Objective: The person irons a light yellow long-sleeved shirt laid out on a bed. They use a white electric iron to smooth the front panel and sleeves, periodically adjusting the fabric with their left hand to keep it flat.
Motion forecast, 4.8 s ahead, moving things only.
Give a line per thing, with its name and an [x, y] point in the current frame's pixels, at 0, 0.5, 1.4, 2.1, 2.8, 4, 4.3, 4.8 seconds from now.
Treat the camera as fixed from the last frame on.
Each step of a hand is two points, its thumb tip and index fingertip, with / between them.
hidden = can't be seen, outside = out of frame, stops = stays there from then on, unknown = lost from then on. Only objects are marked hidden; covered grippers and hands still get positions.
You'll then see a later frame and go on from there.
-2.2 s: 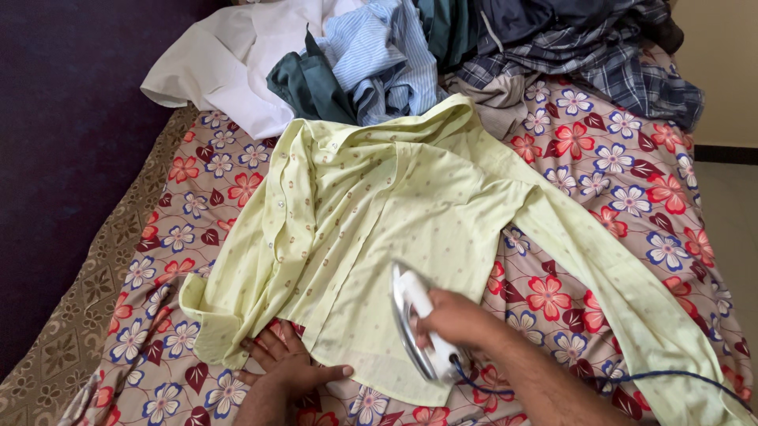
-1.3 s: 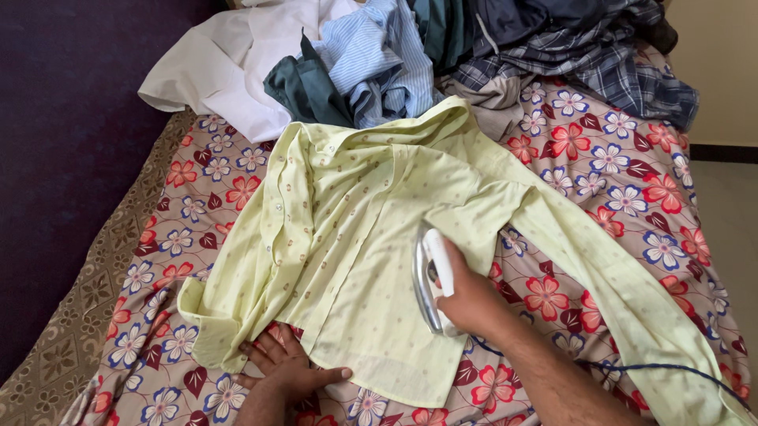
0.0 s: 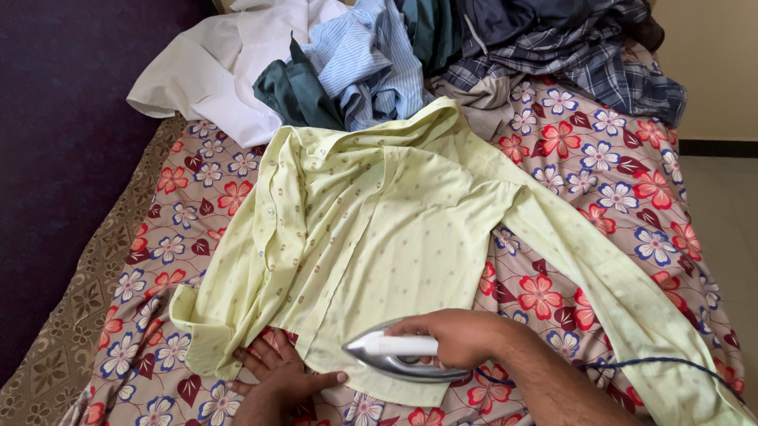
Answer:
white electric iron: [403, 353] [399, 354] [412, 282] [405, 302] [401, 310] [422, 286] [430, 274] [417, 283]
left hand: [344, 380]/[271, 331] [356, 370]/[313, 347] [386, 361]/[352, 308] [384, 364]/[350, 310] [385, 367]/[351, 311] [386, 374]/[353, 312] [387, 374]/[354, 312] [380, 372]/[325, 318]
right hand: [438, 363]/[388, 333] [435, 354]/[401, 335] [429, 295]/[424, 254] [413, 315]/[411, 272] [405, 324]/[403, 293] [426, 283]/[422, 281] [431, 268]/[431, 261] [418, 292]/[415, 265]

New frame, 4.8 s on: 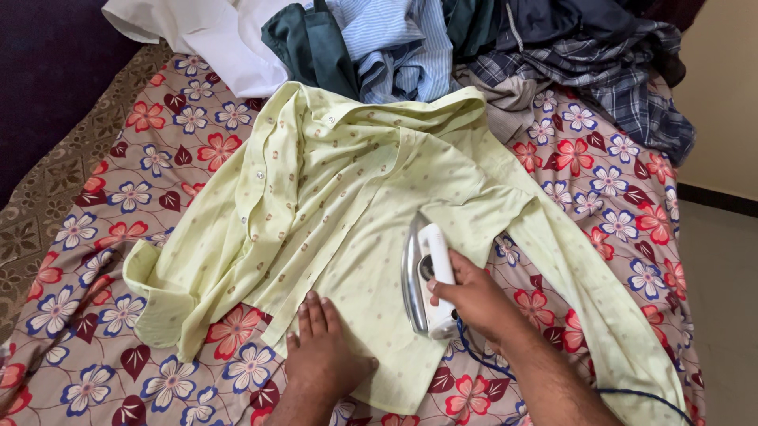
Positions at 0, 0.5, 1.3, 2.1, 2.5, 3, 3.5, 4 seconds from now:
white electric iron: [428, 277] [395, 320] [394, 354] [447, 267] [432, 282] [424, 292] [418, 308] [414, 333]
left hand: [374, 364]/[320, 298] [370, 381]/[301, 327] [358, 392]/[317, 352] [383, 375]/[350, 303] stops
right hand: [430, 287]/[427, 257] [414, 336]/[392, 294] [430, 369]/[387, 337] [445, 279]/[451, 241] [443, 299]/[437, 248] [439, 309]/[430, 258] [431, 325]/[420, 285] [419, 348]/[415, 333]

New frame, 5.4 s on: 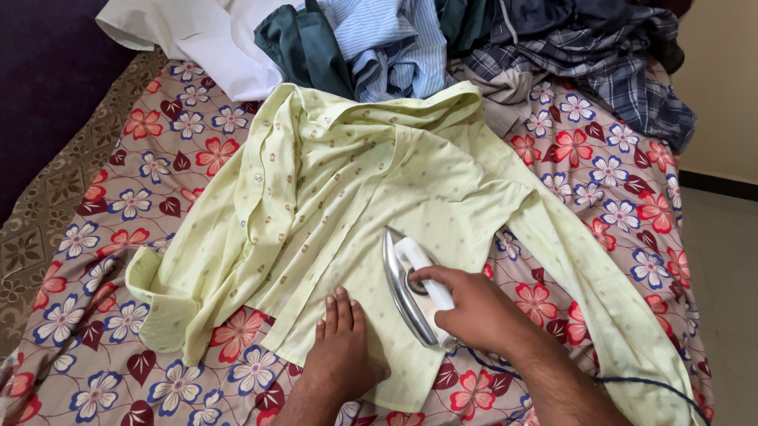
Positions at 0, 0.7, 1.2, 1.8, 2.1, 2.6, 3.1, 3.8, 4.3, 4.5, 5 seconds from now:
white electric iron: [417, 289] [390, 331] [389, 322] [416, 278] [419, 275] [413, 285] [403, 308] [393, 327] [404, 292] [422, 274] [422, 274]
right hand: [442, 319]/[416, 280] [444, 345]/[413, 341] [416, 337]/[408, 325] [428, 288]/[427, 276] [430, 287]/[427, 266] [427, 293]/[423, 244] [416, 326]/[405, 286] [419, 344]/[385, 298] [420, 299]/[412, 249] [428, 280]/[439, 233] [427, 298]/[437, 234]

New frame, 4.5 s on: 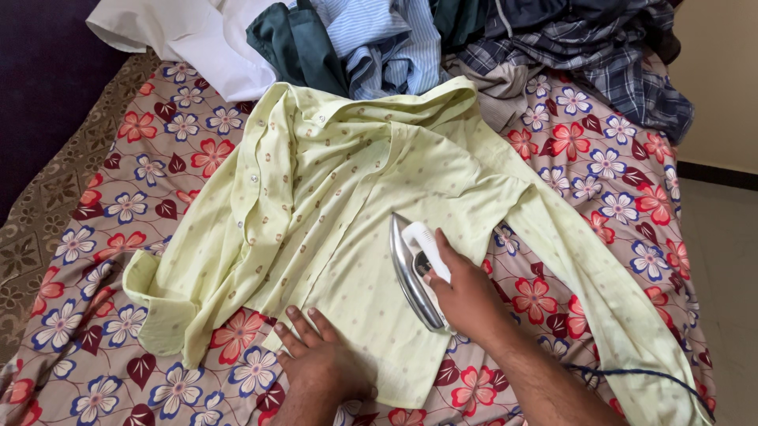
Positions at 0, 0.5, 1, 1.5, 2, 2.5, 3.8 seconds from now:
white electric iron: [420, 271] [421, 271] [410, 282] [404, 291] [400, 298] [395, 305] [386, 330]
right hand: [427, 278]/[436, 230] [426, 295]/[435, 231] [424, 311]/[417, 241] [425, 324]/[407, 249] [427, 334]/[400, 256] [425, 337]/[393, 264] [429, 360]/[375, 301]

